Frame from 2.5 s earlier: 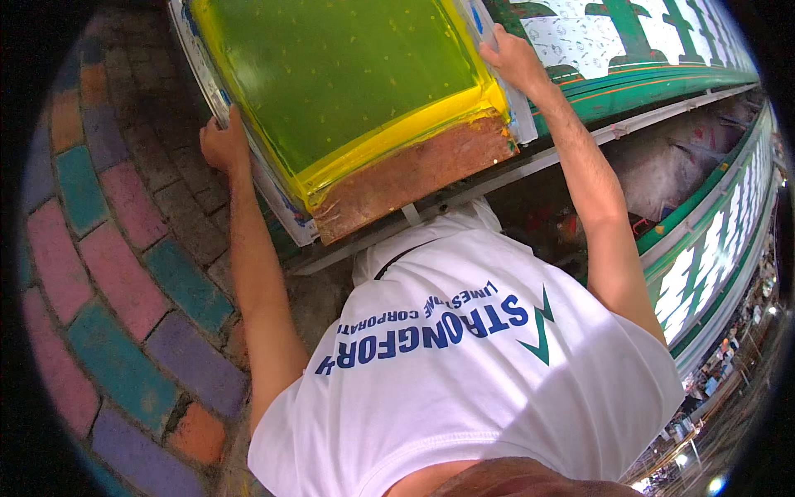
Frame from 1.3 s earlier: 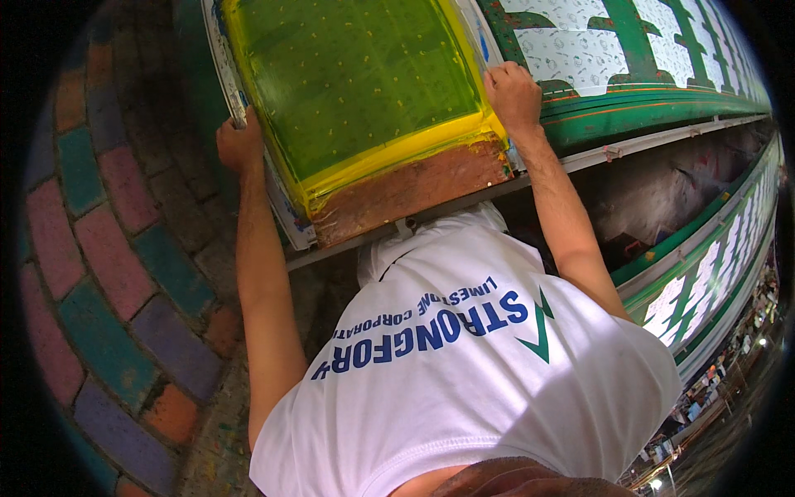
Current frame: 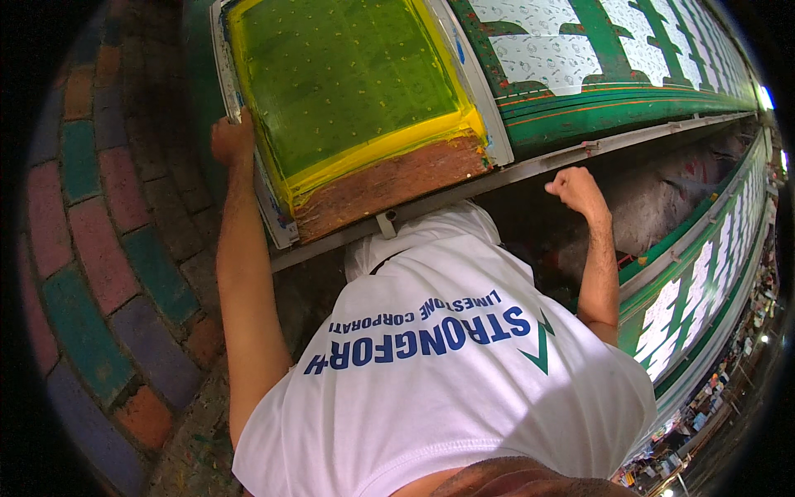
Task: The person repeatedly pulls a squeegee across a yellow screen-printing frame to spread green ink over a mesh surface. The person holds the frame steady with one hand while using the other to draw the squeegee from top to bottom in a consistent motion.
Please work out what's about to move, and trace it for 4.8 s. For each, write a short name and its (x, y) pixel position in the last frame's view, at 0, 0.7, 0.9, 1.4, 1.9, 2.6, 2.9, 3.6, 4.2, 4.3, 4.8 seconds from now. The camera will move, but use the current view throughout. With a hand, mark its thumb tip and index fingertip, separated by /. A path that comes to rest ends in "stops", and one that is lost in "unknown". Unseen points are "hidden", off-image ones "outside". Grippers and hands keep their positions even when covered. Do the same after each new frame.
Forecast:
metal screen-printing frame with yellow-green mesh: (350, 89) (350, 84) (349, 87) (355, 81) (353, 79) (348, 74) (348, 76) (353, 84) (345, 74) (341, 67) (336, 75)
wooden squeegee: (391, 186) (391, 186) (391, 186) (391, 186) (391, 186) (389, 185) (388, 174) (394, 161) (375, 106) (360, 72) outside
left hand: (245, 110)/(226, 122) (247, 109)/(227, 121) (245, 110)/(228, 122) (246, 110)/(228, 121) (246, 108)/(230, 121) (239, 108)/(234, 121) (230, 116)/(227, 119) (241, 110)/(239, 112) (242, 116)/(235, 107) (242, 117)/(235, 108) (238, 123)/(232, 114)
right hand: (560, 194)/(556, 190) (522, 111)/(517, 104) (485, 72)/(487, 70) (484, 71)/(485, 76) (550, 185)/(538, 170) (412, 207)/(390, 184) (417, 183)/(388, 170) (410, 163)/(391, 152) (382, 111)/(375, 105) (363, 77)/(359, 72) outside

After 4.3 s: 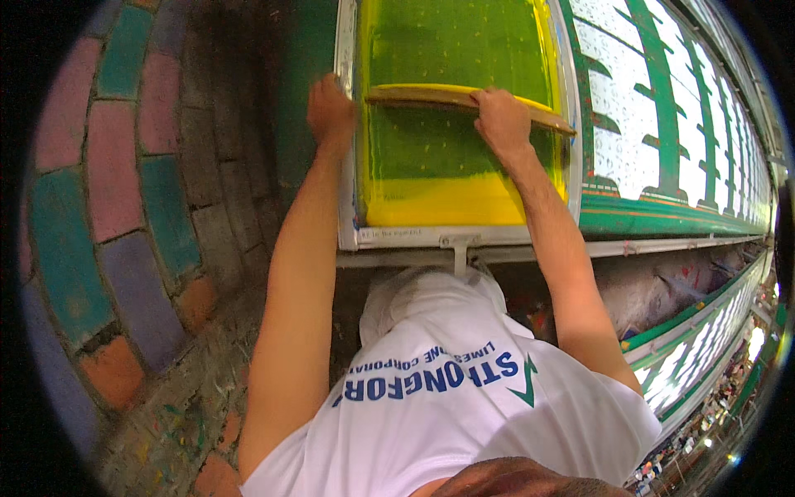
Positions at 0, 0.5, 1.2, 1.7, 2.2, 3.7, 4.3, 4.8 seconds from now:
metal screen-printing frame with yellow-green mesh: (460, 89) (451, 94) (452, 99) (458, 105) (460, 122) (458, 108) (514, 93) (608, 125)
wooden squeegee: (472, 102) outside outside (479, 133) (482, 192) (448, 235) (488, 228) (587, 225)
left hand: (338, 89)/(333, 76) (334, 94)/(329, 81) (335, 93)/(331, 81) (342, 84)/(335, 74) (360, 82)/(340, 68) (330, 89)/(304, 83) (361, 61)/(334, 52) (520, 86)/(498, 74)
right hand: (482, 112)/(480, 105) outside outside (499, 141)/(484, 128) (498, 203)/(487, 186) (551, 173)/(566, 163) (606, 168)/(614, 159) (655, 183)/(661, 171)

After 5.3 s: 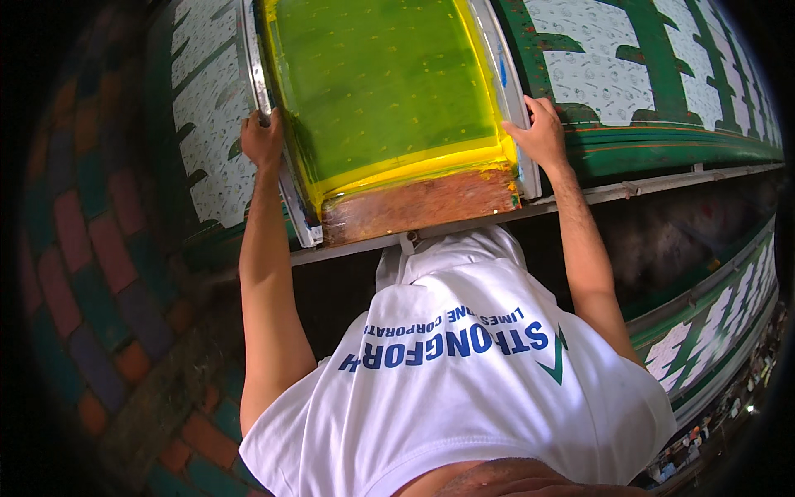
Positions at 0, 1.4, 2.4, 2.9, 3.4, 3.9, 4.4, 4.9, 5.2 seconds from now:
metal screen-printing frame with yellow-green mesh: (383, 81) (374, 79) (379, 89) (386, 94) (390, 88) (387, 85) (382, 80) (404, 49) (520, 43)
wooden squeegee: (420, 206) (377, 58) outside (409, 169) (414, 183) (419, 208) (420, 208) (436, 199) (551, 174)
left hand: (276, 110)/(258, 112) (274, 111)/(275, 112) (267, 117)/(266, 114) (272, 106)/(274, 109) (286, 101)/(272, 109) (277, 107)/(263, 112) (276, 111)/(259, 115) (274, 94)/(259, 104) (376, 40)/(353, 48)
right hand: (508, 123)/(526, 97) (392, 63)/(379, 50) outside (426, 171)/(414, 159) (435, 193)/(418, 180) (459, 191)/(458, 167) (503, 113)/(520, 94) (534, 94)/(549, 83) (627, 94)/(632, 85)

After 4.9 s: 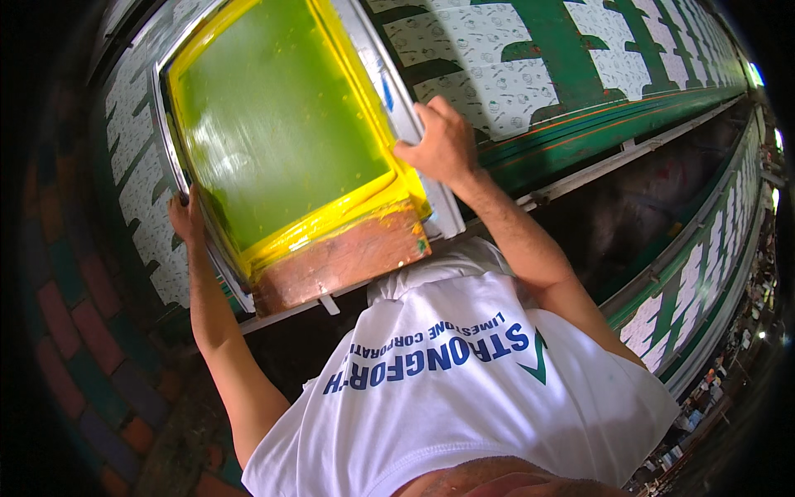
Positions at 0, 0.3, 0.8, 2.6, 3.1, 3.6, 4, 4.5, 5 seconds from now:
metal screen-printing frame with yellow-green mesh: (283, 124) (390, 83) (470, 71) (457, 69) (451, 65) (462, 81) (470, 88) (470, 86) (454, 82)
wooden squeegee: (342, 258) (447, 208) (519, 181) outside outside outside (503, 137) (511, 161) (507, 188)
left hand: (195, 185)/(186, 194) (261, 121)/(244, 132) (348, 93)/(329, 106) (349, 102)/(350, 105) (345, 101)/(343, 101) (345, 98)/(345, 102) (348, 93)/(346, 97) (358, 82)/(345, 95) (352, 89)/(327, 99)
right hand: (403, 140)/(418, 122) (520, 98)/(526, 85) (571, 96)/(573, 82) outside outside outside (523, 133)/(506, 125) (537, 155)/(518, 148) (540, 197)/(520, 172)

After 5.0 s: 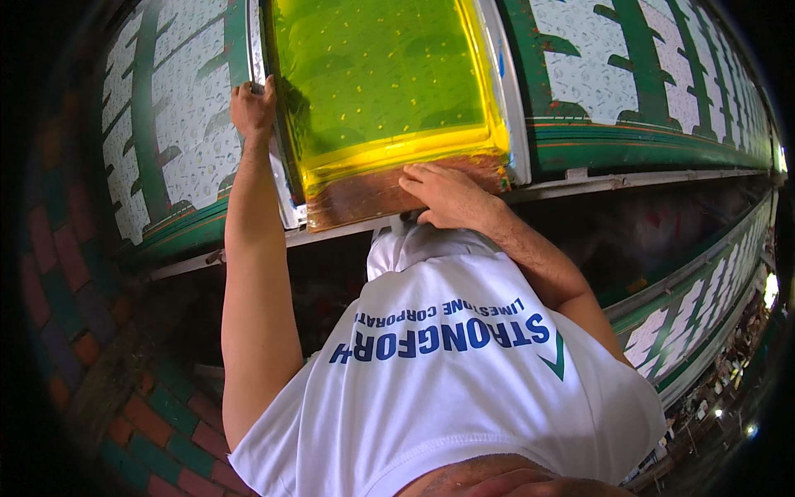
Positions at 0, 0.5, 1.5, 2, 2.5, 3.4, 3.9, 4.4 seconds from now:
metal screen-printing frame with yellow-green mesh: (383, 75) (379, 61) (511, 37) (579, 51) (582, 56) (577, 75) (580, 75) (575, 61)
wooden squeegee: (407, 193) (403, 195) (528, 166) (590, 164) (593, 162) (597, 144) (602, 143) (573, 50)
left hand: (271, 78)/(253, 85) (265, 84)/(251, 96) (373, 24)/(353, 33) (482, 28)/(459, 29) (487, 33)/(467, 38) (491, 23)/(477, 34) (487, 24)/(475, 33) (481, 31)/(476, 37)
right hand: (423, 210)/(405, 179) (499, 102)/(516, 88) (605, 97)/(613, 85) (641, 113)/(646, 101) (644, 114)/(654, 100) (620, 148)/(609, 135) (624, 148)/(611, 131) (593, 58)/(580, 43)

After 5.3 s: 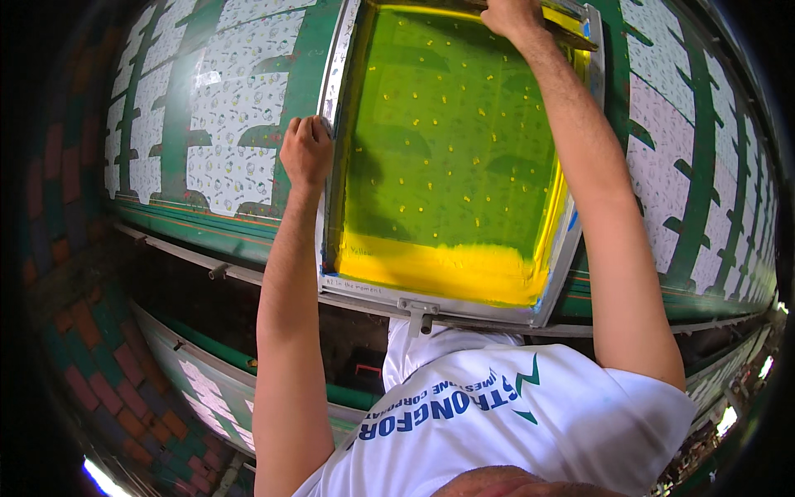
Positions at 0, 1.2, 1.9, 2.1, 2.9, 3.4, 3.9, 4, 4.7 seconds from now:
metal screen-printing frame with yellow-green mesh: (452, 139) (454, 177) (454, 148) (452, 141) (474, 149) (602, 185) (639, 202) (639, 202) (619, 211)
wooden squeegee: (487, 12) (448, 256) (432, 288) (432, 289) (424, 286) (551, 299) (590, 306) (590, 305) (606, 309)
left hand: (317, 116)/(317, 122) (343, 110)/(330, 113) (337, 110)/(317, 106) (333, 110)/(314, 108) (327, 114)/(311, 113) (488, 121)/(467, 115) (569, 156)/(549, 144) (570, 157)/(551, 150) (577, 155)/(552, 154)
right hand: (496, 12)/(497, 7) (464, 270)/(450, 249) (442, 309)/(435, 281) (471, 296)/(470, 278) (562, 250)/(579, 241) (652, 261)/(661, 253) (666, 268)/(674, 258) (665, 267)/(674, 257) (617, 325)/(615, 310)

